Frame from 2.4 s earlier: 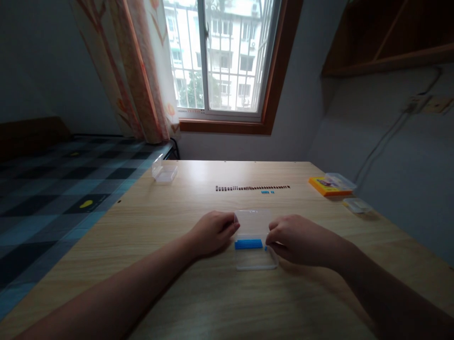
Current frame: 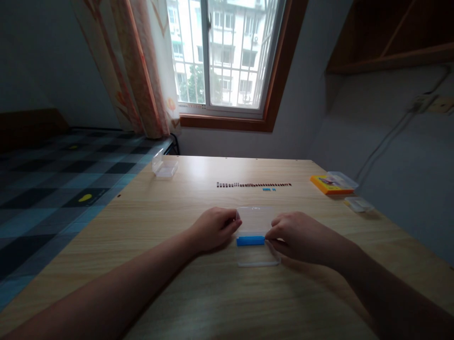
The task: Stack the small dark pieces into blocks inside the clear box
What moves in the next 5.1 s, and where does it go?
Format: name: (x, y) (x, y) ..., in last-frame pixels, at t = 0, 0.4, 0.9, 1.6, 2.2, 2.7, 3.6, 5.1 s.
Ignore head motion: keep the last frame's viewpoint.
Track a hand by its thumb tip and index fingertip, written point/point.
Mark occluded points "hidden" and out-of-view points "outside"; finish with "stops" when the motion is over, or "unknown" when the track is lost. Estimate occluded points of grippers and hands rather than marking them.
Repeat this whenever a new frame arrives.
right hand: (274, 241)/(280, 251) (273, 240)/(279, 250) (277, 243)/(280, 253) (275, 242)/(279, 252) (282, 190)/(276, 190) (269, 199)/(264, 189) (264, 196)/(263, 187) (287, 219)/(284, 222)

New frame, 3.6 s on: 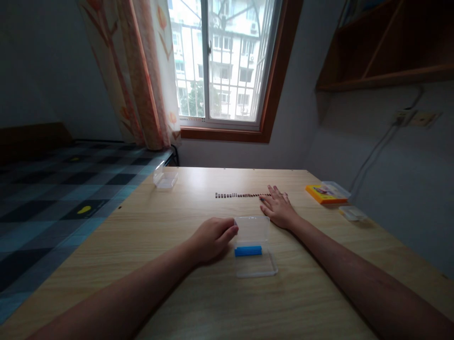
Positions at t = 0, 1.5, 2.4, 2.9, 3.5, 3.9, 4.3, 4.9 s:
tiny blue piece: hidden (280, 228) (265, 251) (266, 253) (267, 252) hidden hidden hidden
right hand: (262, 206)/(260, 198) (282, 229)/(280, 232) (270, 253)/(264, 260) (273, 253)/(267, 261) (272, 253)/(266, 259) (271, 253)/(267, 262) (272, 252)/(268, 261) (283, 214)/(277, 215)

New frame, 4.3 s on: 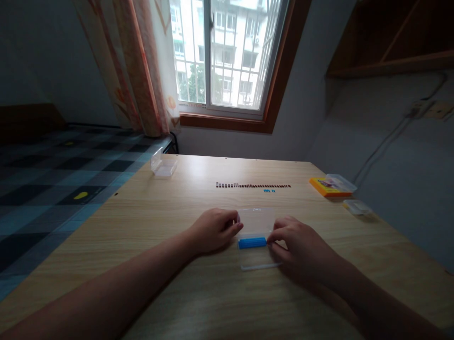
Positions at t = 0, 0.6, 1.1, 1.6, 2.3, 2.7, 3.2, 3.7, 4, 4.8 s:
tiny blue piece: hidden hidden hidden hidden hidden (281, 230) (275, 244) (269, 257) (270, 254) (271, 245)
right hand: (274, 244)/(269, 252) (288, 206)/(281, 206) (272, 205)/(269, 191) (266, 198)/(263, 192) (272, 195)/(270, 196) (284, 228)/(280, 231) (278, 257)/(269, 264) (290, 254)/(272, 265) (288, 255)/(275, 266) (284, 244)/(272, 251)

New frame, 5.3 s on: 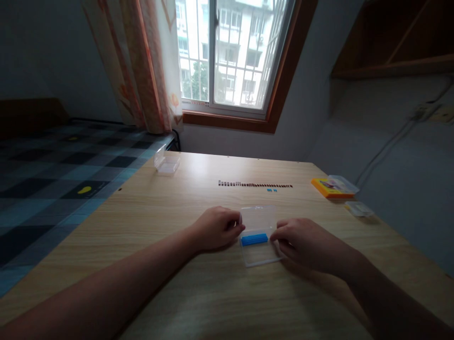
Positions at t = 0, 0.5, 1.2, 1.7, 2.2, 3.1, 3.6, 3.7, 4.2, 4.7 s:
right hand: (283, 244)/(277, 254) (278, 239)/(271, 246) (278, 238)/(273, 246) (277, 238)/(272, 244) (275, 238)/(271, 246) (282, 198)/(277, 189) (270, 199)/(267, 189) (270, 199)/(265, 191) (277, 204)/(274, 206) (284, 233)/(280, 236)

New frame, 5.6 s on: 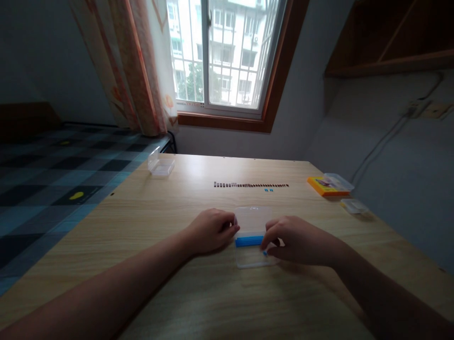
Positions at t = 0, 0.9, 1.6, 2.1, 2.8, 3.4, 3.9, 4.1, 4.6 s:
tiny blue piece: (265, 253) hidden (265, 238) hidden hidden hidden hidden hidden hidden
tiny blue piece: (266, 190) (266, 190) (266, 190) (266, 190) (266, 190) (266, 189) (266, 195) (269, 198) (273, 197)
left hand: (236, 228)/(232, 234) (236, 229)/(232, 234) (235, 230)/(232, 235) (236, 230)/(233, 234) (235, 227)/(233, 231) (236, 220)/(234, 220) stops
right hand: (273, 251)/(263, 255) (275, 243)/(270, 252) (273, 240)/(268, 247) (272, 241)/(267, 248) (281, 192)/(275, 192) (268, 198)/(266, 186) (269, 197)/(266, 194) (271, 198)/(269, 198) (274, 197)/(272, 197)

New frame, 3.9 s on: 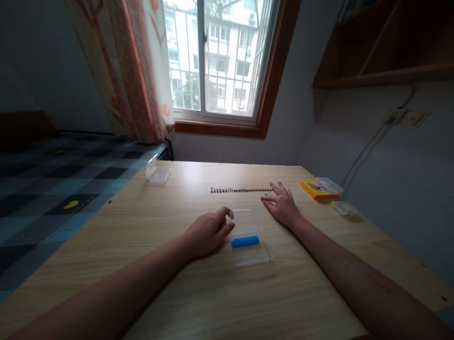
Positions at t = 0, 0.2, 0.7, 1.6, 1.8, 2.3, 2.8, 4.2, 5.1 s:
tiny blue piece: (262, 199) (264, 203) (268, 201) hidden hidden (254, 256) stops
left hand: (232, 224)/(231, 222) (232, 224)/(232, 222) (231, 223)/(231, 224) (232, 226)/(230, 228) (232, 226)/(230, 229) (232, 226)/(230, 229) (231, 230)/(231, 230) (232, 231)/(230, 236) (232, 231)/(230, 235)
right hand: (264, 201)/(261, 199) (266, 203)/(264, 202) (269, 201)/(267, 202) (255, 258)/(252, 264) (255, 259)/(254, 265) (260, 256)/(257, 260) (261, 251)/(260, 257) (267, 243)/(266, 251) (268, 243)/(267, 253)

